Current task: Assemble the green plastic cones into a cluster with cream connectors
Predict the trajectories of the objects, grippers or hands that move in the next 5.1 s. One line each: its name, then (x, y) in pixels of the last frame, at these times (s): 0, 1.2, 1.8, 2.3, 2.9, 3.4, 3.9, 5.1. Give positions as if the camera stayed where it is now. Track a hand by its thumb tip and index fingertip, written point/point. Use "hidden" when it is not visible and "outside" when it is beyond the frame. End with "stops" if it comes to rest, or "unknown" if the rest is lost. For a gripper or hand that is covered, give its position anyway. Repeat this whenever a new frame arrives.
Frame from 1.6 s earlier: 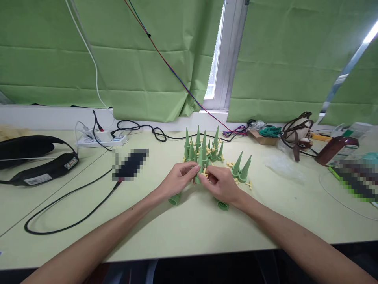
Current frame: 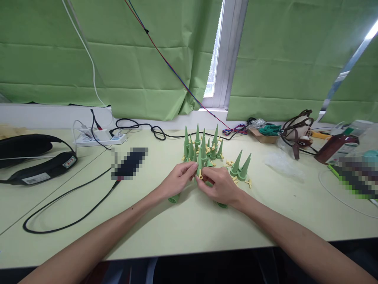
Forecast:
green plastic cone: (199, 166) (195, 168) (194, 168) (196, 195) stops
cream cross-shaped connector: (201, 177) (199, 177) (200, 175) (202, 190) stops
small cream connector: hidden (183, 170) (183, 172) (188, 171) (188, 173) (195, 171) (198, 169) (201, 164)
left hand: (199, 164)/(193, 178) (197, 170)/(194, 173) (197, 170)/(192, 173) (189, 165)/(188, 169) (191, 176)/(193, 175) (193, 176)/(196, 178) (195, 170)/(194, 174) (195, 178)/(201, 178)
right hand: (201, 179)/(208, 185) (204, 167)/(215, 178) (204, 168)/(214, 177) (204, 171)/(203, 171) (201, 175)/(200, 176) (203, 178)/(199, 179) (202, 174)/(198, 171) (205, 167)/(202, 167)

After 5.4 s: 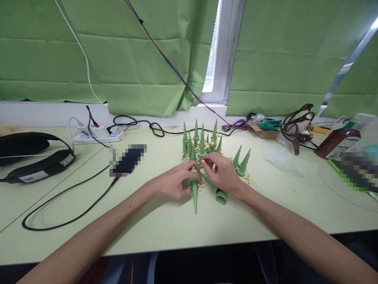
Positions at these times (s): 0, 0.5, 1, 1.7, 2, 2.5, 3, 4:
green plastic cone: (195, 192) (196, 190) (195, 173) (190, 162) (188, 161) (186, 159) (188, 161) (190, 163)
cream cross-shaped connector: (201, 186) (203, 184) (200, 175) hidden hidden hidden hidden hidden
left hand: (188, 188)/(201, 187) (189, 191)/(201, 190) (197, 177)/(194, 180) (198, 167)/(197, 166) (197, 163)/(195, 166) (196, 159)/(194, 164) (199, 165)/(196, 163) (199, 168)/(197, 167)

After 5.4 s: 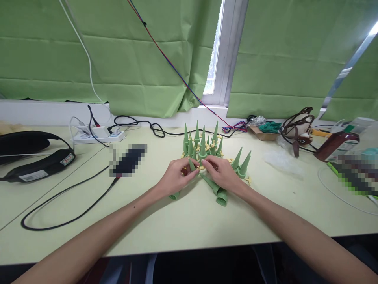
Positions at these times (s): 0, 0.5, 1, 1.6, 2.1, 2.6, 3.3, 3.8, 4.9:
green plastic cone: (192, 166) (192, 167) (193, 170) (191, 166) (192, 167) (193, 170) (194, 172) (194, 171) (195, 175)
right hand: (203, 161)/(206, 170) (202, 164)/(202, 170) (202, 161)/(209, 176) (202, 163)/(200, 166) (203, 164)/(200, 166) (203, 163)/(202, 170) (203, 161)/(208, 174) (202, 164)/(201, 169) (202, 163)/(212, 176)

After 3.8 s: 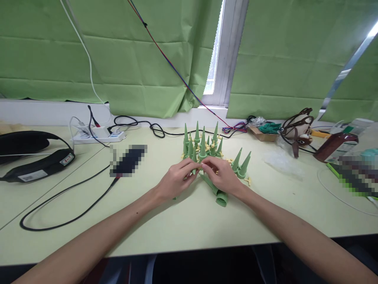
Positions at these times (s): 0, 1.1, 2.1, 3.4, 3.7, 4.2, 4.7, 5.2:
right hand: (202, 165)/(201, 170) (202, 164)/(212, 176) (202, 165)/(204, 172) (203, 165)/(206, 173) (204, 165)/(210, 174) (204, 165)/(215, 175) stops

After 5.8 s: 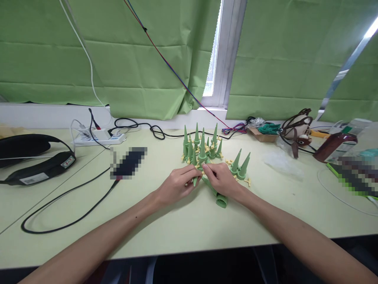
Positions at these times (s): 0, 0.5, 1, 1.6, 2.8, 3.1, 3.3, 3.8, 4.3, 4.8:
green plastic cone: (195, 181) (191, 172) stops
right hand: (203, 166)/(214, 177) (202, 166)/(201, 168) (203, 168)/(203, 171) (203, 168)/(205, 172) stops

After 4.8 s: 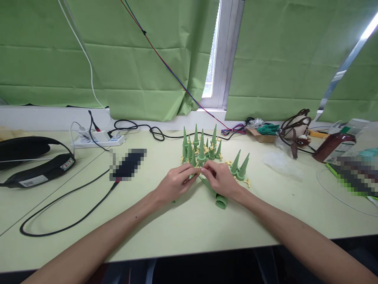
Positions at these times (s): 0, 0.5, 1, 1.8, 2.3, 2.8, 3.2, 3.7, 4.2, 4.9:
green plastic cone: (191, 176) (191, 178) (192, 178) (191, 173) (196, 173) (200, 174) (206, 164) (195, 164) (182, 161) (178, 161)
left hand: (196, 176)/(201, 174) (196, 177)/(201, 175) (196, 177)/(200, 176) (196, 174)/(197, 174) (197, 180)/(200, 169) (195, 173)/(194, 167) (186, 162)/(182, 171) (188, 166)/(184, 176) (176, 153)/(177, 162) (172, 150)/(175, 161)
right hand: (202, 169)/(205, 175) (202, 169)/(205, 176) (202, 169)/(206, 176) (203, 165)/(207, 174) (196, 177)/(194, 178) (204, 166)/(206, 172) (211, 155)/(213, 158) (197, 157)/(199, 161) (181, 149)/(182, 154) (178, 147)/(178, 155)

